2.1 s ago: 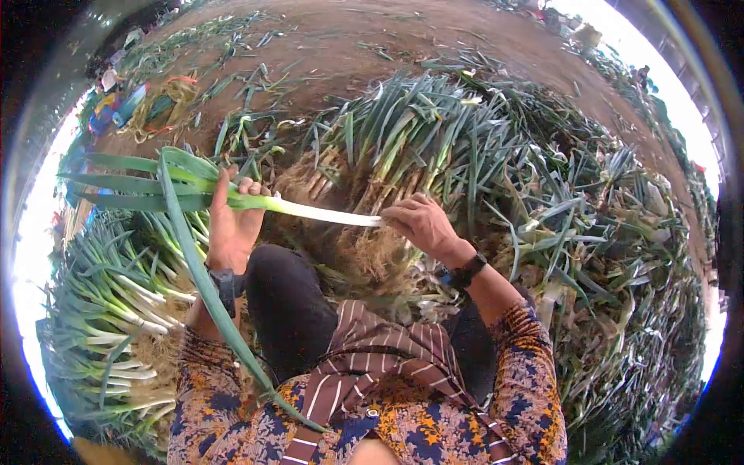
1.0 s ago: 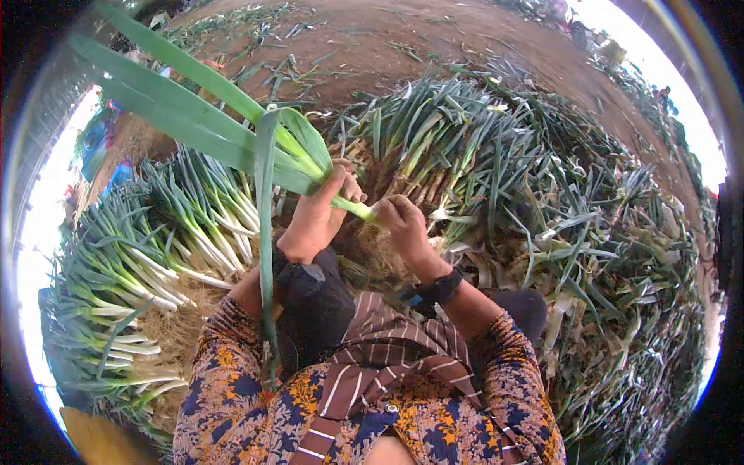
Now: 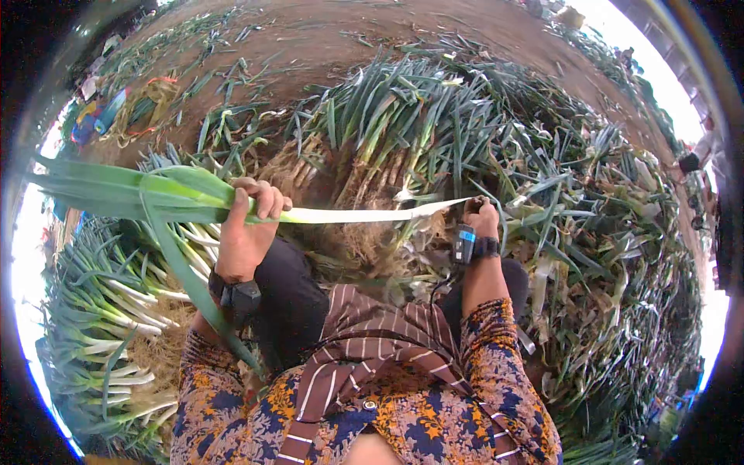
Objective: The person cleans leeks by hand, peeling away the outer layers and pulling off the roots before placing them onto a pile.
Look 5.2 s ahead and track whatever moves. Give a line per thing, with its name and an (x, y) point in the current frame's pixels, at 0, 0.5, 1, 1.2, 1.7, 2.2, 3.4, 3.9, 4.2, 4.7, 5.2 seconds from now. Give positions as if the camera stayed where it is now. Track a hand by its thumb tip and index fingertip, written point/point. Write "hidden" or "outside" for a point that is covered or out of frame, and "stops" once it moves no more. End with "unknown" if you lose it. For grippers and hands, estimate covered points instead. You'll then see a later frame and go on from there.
large leek with a long drooping leaf: (250, 213) (215, 215) (217, 211) (239, 215) (251, 225) (174, 219) (242, 226) (238, 228) (243, 228) (245, 230) (239, 236)
left hand: (240, 191)/(259, 187) (187, 191)/(203, 190) (188, 192)/(206, 184) (211, 186)/(226, 186) (225, 201)/(241, 204) (144, 202)/(155, 189) (220, 199)/(240, 199) (216, 199)/(236, 196) (222, 196)/(243, 193) (226, 200)/(243, 202) (222, 224)/(238, 223)
right hand: (485, 195)/(482, 197) (474, 192)/(470, 190) (390, 226)/(385, 217) (385, 225)/(384, 221) (407, 215)/(407, 213) (464, 209)/(459, 199) (370, 233)/(373, 228) (365, 250)/(369, 248) (367, 260)/(371, 259) (377, 270)/(377, 267) (372, 271)/(373, 269)

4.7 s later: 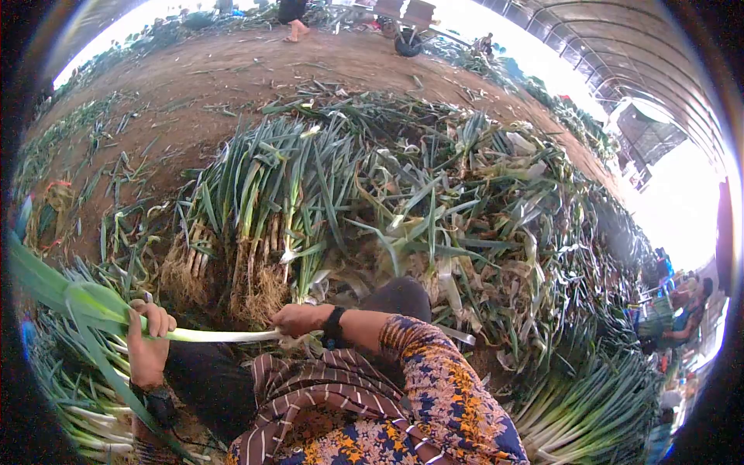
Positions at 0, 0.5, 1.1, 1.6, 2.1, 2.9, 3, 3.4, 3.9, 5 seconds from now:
large leek with a long drooping leaf: (157, 330) (158, 337) (140, 347) (117, 328) (137, 325) (135, 328) (139, 326) (150, 318) (139, 312) outside
left hand: (132, 309)/(145, 307) (135, 329)/(146, 326) (114, 337)/(129, 343) (84, 313)/(90, 307) (104, 308)/(111, 302) (107, 307)/(115, 304) (111, 305)/(119, 302) (117, 299)/(126, 296) (111, 293)/(118, 293) unknown
right hand: (283, 332)/(282, 329) (279, 334)/(281, 332) (311, 315)/(311, 313) (289, 269)/(296, 269) (260, 288)/(260, 282) (305, 270)/(314, 267) (290, 276)/(297, 273) (253, 312)/(246, 301) (294, 282)/(291, 283) (264, 307)/(263, 304)

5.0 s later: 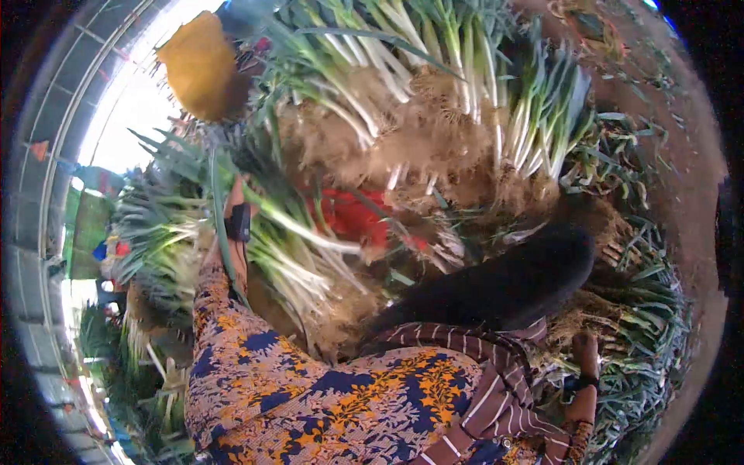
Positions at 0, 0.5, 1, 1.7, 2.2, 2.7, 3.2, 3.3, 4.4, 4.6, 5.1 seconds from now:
large leek with a long drooping leaf: (253, 200) (285, 221) hidden hidden hidden hidden hidden hidden hidden hidden hidden
slender leek with straight leaves: hidden hidden hidden (630, 362) (640, 370) (645, 351) (653, 326) (653, 323) (662, 296) (663, 285) (661, 307)
left hand: (231, 173)/(242, 173) (270, 162)/(277, 164) (405, 90)/(412, 89) (632, 346)/(629, 342) (642, 355)/(637, 355) (652, 357)/(653, 357) (656, 338)/(659, 330) (656, 331)/(658, 327) (664, 297)/(666, 290) (664, 284)/(666, 279) (665, 310)/(674, 300)
right hand: (576, 337)/(577, 334) (570, 354)/(572, 354) (574, 360)/(576, 359) (609, 349)/(604, 360) (617, 364)/(613, 368) (581, 371)/(593, 376) (618, 354)/(627, 357) (619, 355)/(624, 355) outside/(600, 462) outside (625, 358)/(624, 358)

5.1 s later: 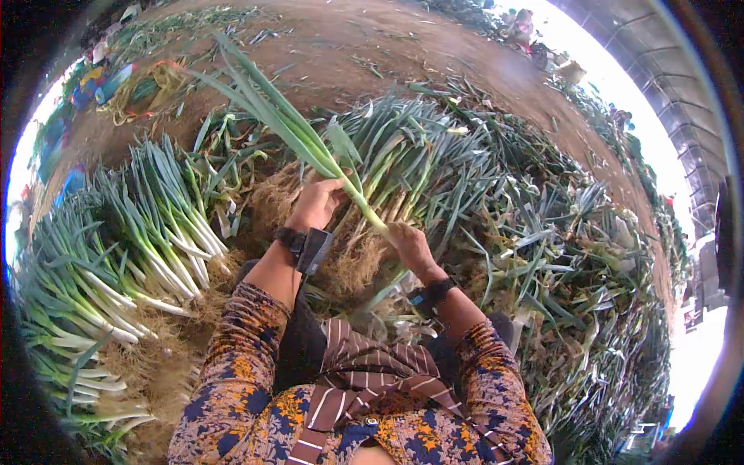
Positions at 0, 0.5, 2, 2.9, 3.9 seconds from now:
slender leek with straight leaves: (342, 180) (335, 181) (343, 193) (341, 183) (355, 198)
left hand: (342, 182)/(340, 159) (328, 178)/(331, 157) (356, 188)/(346, 170) (341, 178)/(338, 163) (359, 196)/(357, 187)
right hand: (389, 233)/(391, 232) (449, 225)/(443, 227) (387, 211)/(379, 213) (354, 230)/(358, 217) (359, 247)/(361, 238)

